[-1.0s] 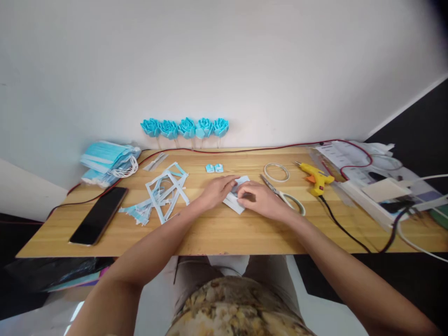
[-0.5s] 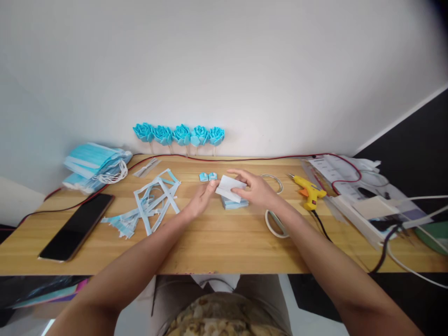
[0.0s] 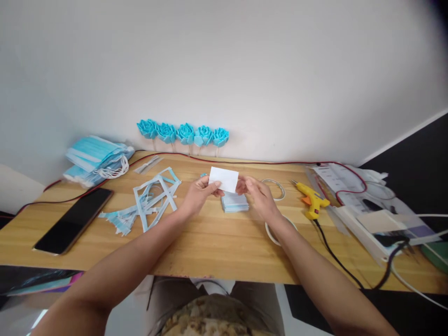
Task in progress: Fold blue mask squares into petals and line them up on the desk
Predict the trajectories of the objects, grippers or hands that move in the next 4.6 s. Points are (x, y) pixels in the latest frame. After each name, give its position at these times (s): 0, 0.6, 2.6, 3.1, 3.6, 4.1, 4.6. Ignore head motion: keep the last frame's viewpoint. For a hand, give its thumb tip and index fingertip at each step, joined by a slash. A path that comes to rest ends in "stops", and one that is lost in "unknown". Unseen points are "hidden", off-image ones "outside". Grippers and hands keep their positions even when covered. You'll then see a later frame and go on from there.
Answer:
blue and white mask square: (224, 180) hidden (290, 196) (262, 198) (240, 190) (229, 174) (233, 177)
pile of trimmed mask edge strips: (145, 203) (145, 203) (146, 219) (136, 210) stops
left hand: (222, 183)/(222, 185) (231, 200)/(235, 200) (159, 208)/(168, 200) (167, 230)/(167, 231) (242, 196)/(246, 189) (235, 174)/(238, 175) (239, 177)/(242, 173)

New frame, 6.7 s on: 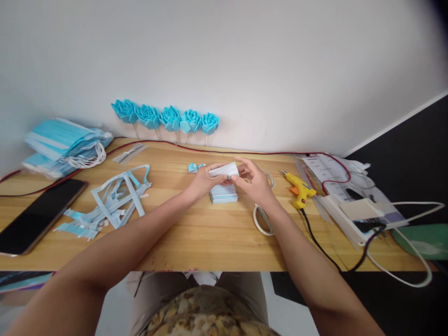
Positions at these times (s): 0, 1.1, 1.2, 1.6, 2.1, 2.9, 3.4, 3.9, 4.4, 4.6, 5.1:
left hand: (232, 177)/(230, 166) (227, 167)/(224, 178) (227, 167)/(224, 179) (226, 166)/(225, 176) (228, 169)/(227, 179) (229, 170)/(226, 180) (225, 165)/(224, 173) (228, 169)/(225, 177) (226, 166)/(227, 172) (227, 166)/(227, 172) (225, 166)/(227, 167)
right hand: (233, 176)/(233, 158) (233, 176)/(231, 160) (233, 175)/(230, 160) (231, 177)/(230, 163) (232, 176)/(231, 162) (234, 173)/(236, 156) (241, 174)/(240, 152) (235, 177)/(226, 174) (230, 179)/(226, 179) stops

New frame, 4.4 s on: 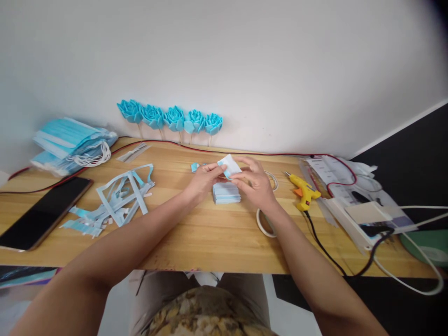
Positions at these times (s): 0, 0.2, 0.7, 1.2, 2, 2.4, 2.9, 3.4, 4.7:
left hand: (229, 166)/(230, 172) (230, 167)/(230, 172) (228, 166)/(231, 167) (233, 172)/(233, 167) (236, 174)/(234, 178) (234, 172)/(229, 179) stops
right hand: (233, 179)/(229, 179) (235, 176)/(233, 176) (234, 179)/(231, 178) (235, 176)/(234, 175) (239, 172)/(242, 160) (245, 167)/(242, 160) (237, 173)/(238, 172) (239, 172)/(239, 173) (236, 174)/(237, 157)

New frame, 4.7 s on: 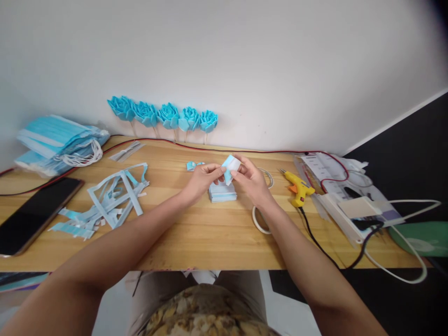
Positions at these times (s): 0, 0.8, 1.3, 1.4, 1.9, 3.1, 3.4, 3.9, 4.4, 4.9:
blue and white mask square: (230, 168) (229, 175) (226, 175) (229, 174) (229, 178) (226, 179) (225, 179) (223, 178) (227, 177) (234, 170)
right hand: (232, 171)/(233, 155) (233, 172)/(233, 169) (233, 175)/(230, 170) (230, 176)/(229, 165) (233, 170)/(231, 165) (235, 177)/(229, 174) (235, 177)/(228, 175) (229, 174)/(229, 162) (227, 178)/(227, 161) (233, 171)/(235, 155)

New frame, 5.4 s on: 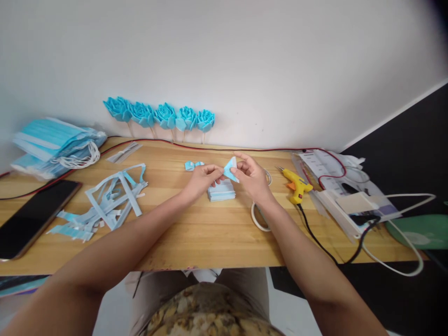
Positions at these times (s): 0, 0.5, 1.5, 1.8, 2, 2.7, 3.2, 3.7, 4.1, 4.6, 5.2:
right hand: (231, 169)/(233, 153) (234, 165)/(230, 157) (230, 170)/(230, 172) (229, 170)/(230, 175) (234, 166)/(232, 166) (231, 170)/(231, 173) (230, 170)/(230, 174) (230, 171)/(231, 173) (231, 170)/(233, 166) (229, 170)/(230, 175) (233, 166)/(234, 173)

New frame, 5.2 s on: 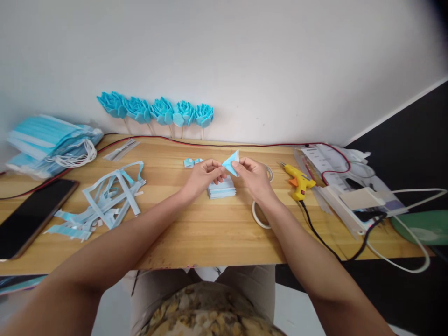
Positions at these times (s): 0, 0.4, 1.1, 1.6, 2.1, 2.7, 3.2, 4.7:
right hand: (233, 163)/(234, 170) (232, 164)/(233, 171) (233, 163)/(233, 169) (231, 165)/(233, 171) (231, 165)/(231, 171) (231, 165)/(232, 172) (236, 161)/(232, 160) (228, 169)/(227, 171)

